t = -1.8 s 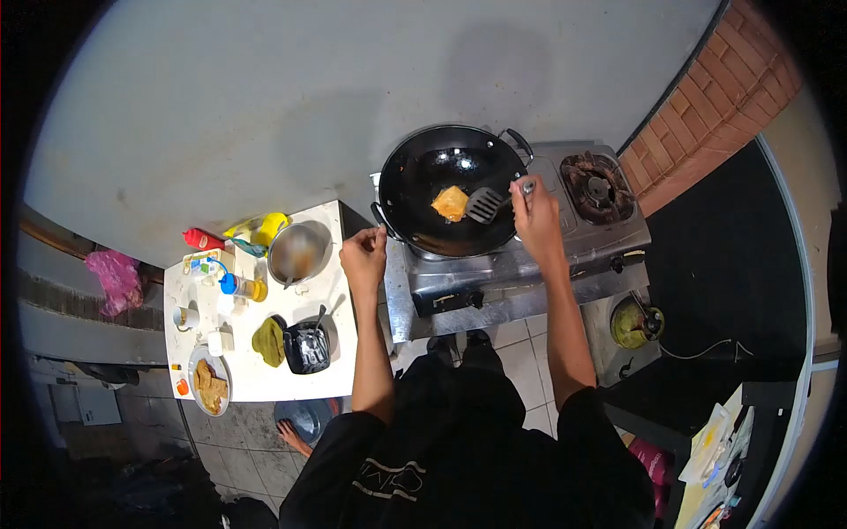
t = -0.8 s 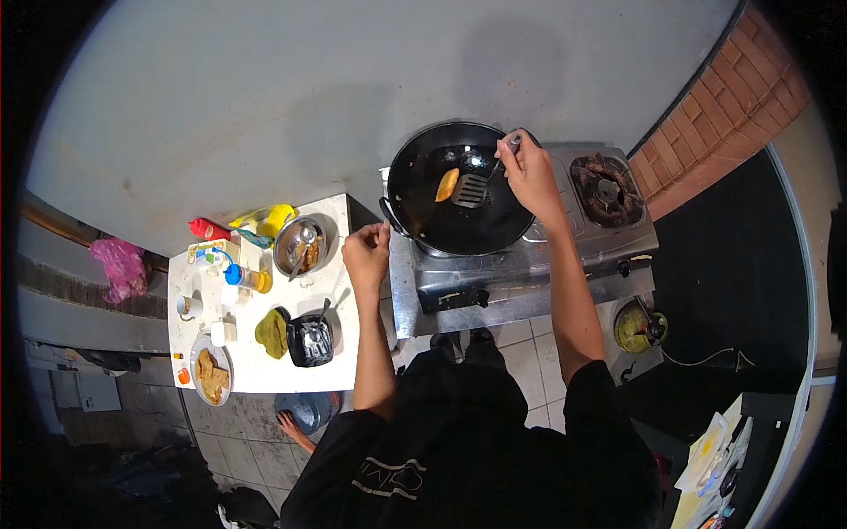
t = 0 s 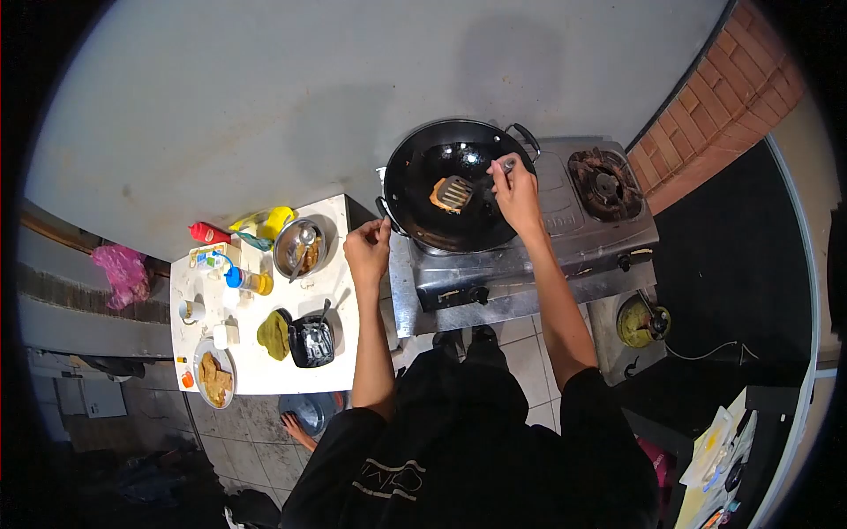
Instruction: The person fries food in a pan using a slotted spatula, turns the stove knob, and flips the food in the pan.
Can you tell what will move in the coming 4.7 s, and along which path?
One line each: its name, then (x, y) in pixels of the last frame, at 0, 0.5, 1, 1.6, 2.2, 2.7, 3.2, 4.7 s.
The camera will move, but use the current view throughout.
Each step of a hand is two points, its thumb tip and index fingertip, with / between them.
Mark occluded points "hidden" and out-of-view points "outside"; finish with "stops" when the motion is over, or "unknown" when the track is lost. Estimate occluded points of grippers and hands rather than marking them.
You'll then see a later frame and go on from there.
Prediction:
slotted metal spatula: (474, 184) (498, 182) (509, 183) (491, 186) (465, 174) (495, 192) (513, 202) (492, 203)
right hand: (494, 164)/(498, 167) (525, 164)/(525, 168) (525, 167)/(529, 169) (504, 151)/(508, 158) (487, 151)/(490, 155) (530, 183)/(526, 180) (558, 227)/(553, 218) (470, 295)/(476, 291)

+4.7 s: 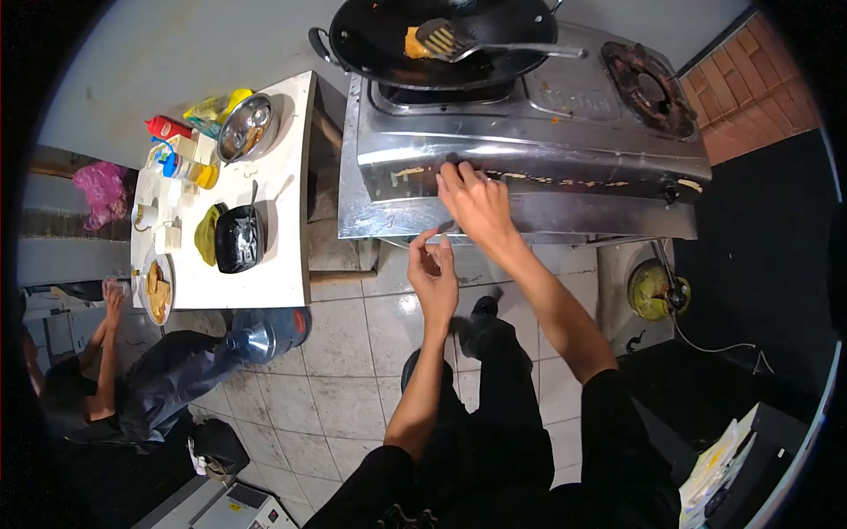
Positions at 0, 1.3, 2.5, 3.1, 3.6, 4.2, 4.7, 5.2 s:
slotted metal spatula: (487, 48) (487, 48) (466, 10) (430, 3) (460, 16) (471, 25) (489, 25) (490, 26)
square piece of golden fried food: (420, 42) (420, 42) (420, 42) (431, 49) (438, 53) stops
left hand: (447, 241)/(440, 231) (438, 245)/(432, 233) (326, 43)/(317, 64) (327, 46)/(320, 71) (329, 49)/(321, 73) (327, 49)/(322, 71) (315, 54)/(316, 69) (319, 56)/(317, 68)
right hand: (444, 184)/(452, 178) (449, 184)/(460, 179) outside outside (498, 2)/(499, 8) (516, 16)/(517, 19) (541, 12)/(541, 16) (526, 9)/(528, 13)

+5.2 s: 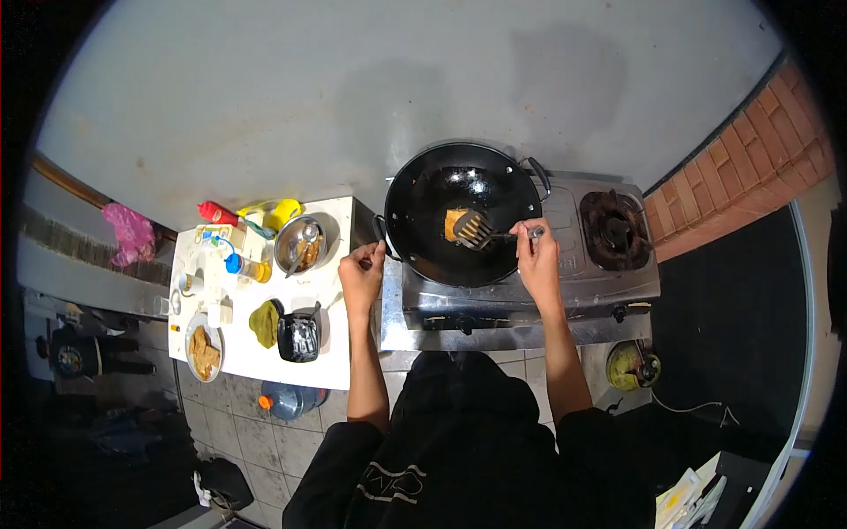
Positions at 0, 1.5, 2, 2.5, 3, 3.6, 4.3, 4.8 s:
slotted metal spatula: (495, 234) (508, 222) (520, 218) (508, 212) (489, 205) (493, 219) (507, 216) (504, 223)
right hand: (520, 229)/(521, 229) (530, 206)/(531, 208) (529, 206)/(535, 206) (516, 202)/(522, 202) (494, 179)/(496, 178) (501, 176)/(507, 179) (503, 174)/(514, 169) (496, 175)/(503, 170)

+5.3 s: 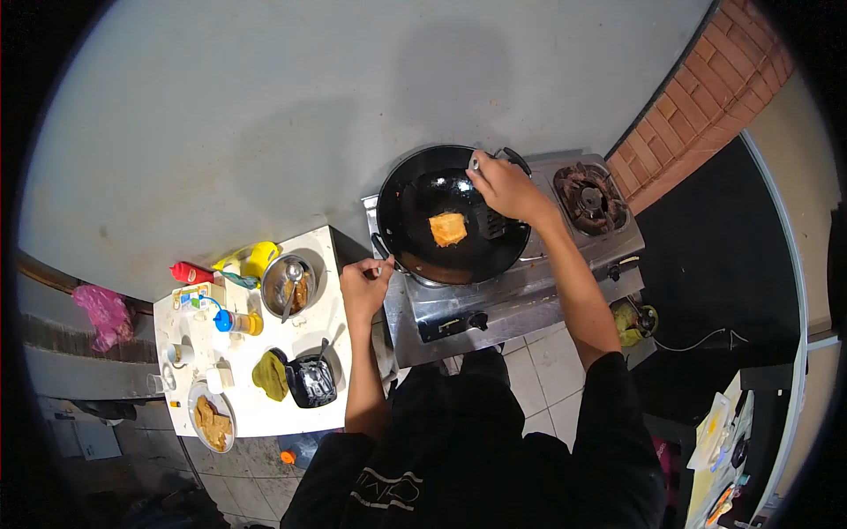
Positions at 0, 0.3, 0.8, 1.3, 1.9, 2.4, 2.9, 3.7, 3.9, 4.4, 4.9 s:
slotted metal spatula: (490, 214) (478, 155) (482, 148) (470, 156) (467, 157) (481, 153) (504, 146) (509, 211) (490, 221) stops
right hand: (471, 172)/(480, 165) (478, 162)/(485, 153) (479, 157)/(486, 145) (470, 166)/(478, 153) (460, 169)/(471, 152) (468, 167)/(487, 153) (481, 153)/(503, 154) (530, 180)/(530, 186) (526, 195)/(523, 202) (513, 201)/(511, 208) (515, 210)/(514, 212)

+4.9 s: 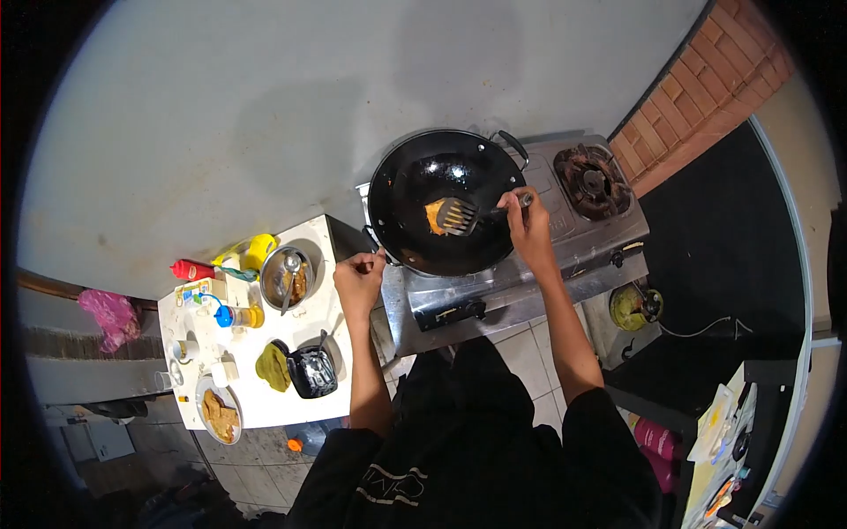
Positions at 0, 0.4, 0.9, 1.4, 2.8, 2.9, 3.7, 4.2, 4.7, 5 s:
slotted metal spatula: (480, 213) (505, 203) (497, 192) (478, 183) (516, 169) (515, 173) (486, 204) (490, 206) (476, 218) (482, 209)
right hand: (509, 198)/(509, 200) (533, 197)/(531, 196) (518, 186)/(518, 183) (493, 182)/(495, 176) (528, 193)/(527, 178) (525, 196)/(526, 182) (512, 206)/(510, 202) (522, 208)/(518, 207) (503, 216)/(501, 213) (506, 212)/(504, 209)

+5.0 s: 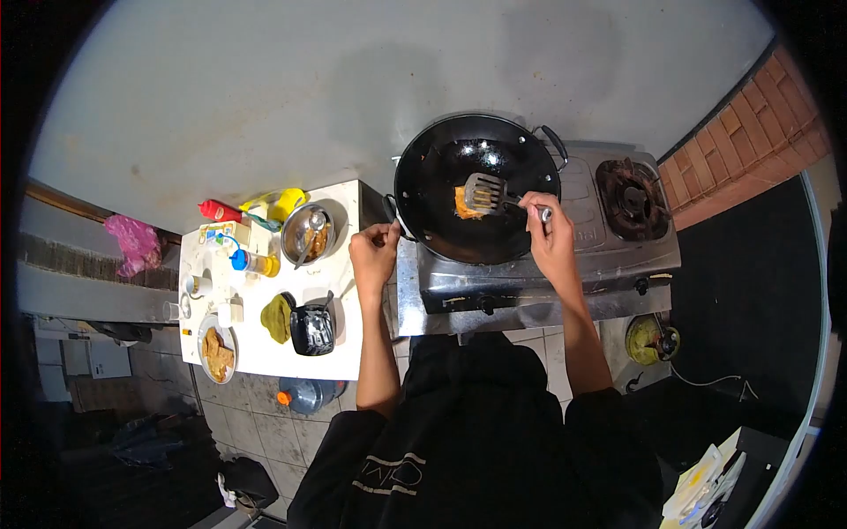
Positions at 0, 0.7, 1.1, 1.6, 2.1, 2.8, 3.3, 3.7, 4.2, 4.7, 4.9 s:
slotted metal spatula: (507, 200) (508, 203) (501, 211) (477, 213) (473, 176) (463, 158) (397, 131) (312, 211) (309, 235) (311, 235) (291, 221)
left hand: (397, 222)/(392, 233) (397, 223)/(391, 229) (397, 223)/(391, 230) (398, 224)/(391, 232) (397, 225)/(392, 231) (402, 228)/(394, 231) (399, 234)/(394, 235) (346, 270)/(346, 272) (325, 270)/(323, 267) (324, 263)/(321, 259) (321, 265)/(321, 259)
right hand: (531, 208)/(529, 204) (539, 213)/(537, 208) (523, 226)/(523, 221) (500, 230)/(500, 222) (508, 193)/(506, 186) (477, 148)/(479, 152) (433, 124)/(429, 121) (329, 214)/(326, 209) (324, 249)/(320, 242) (323, 249)/(318, 244) (319, 234)/(318, 227)

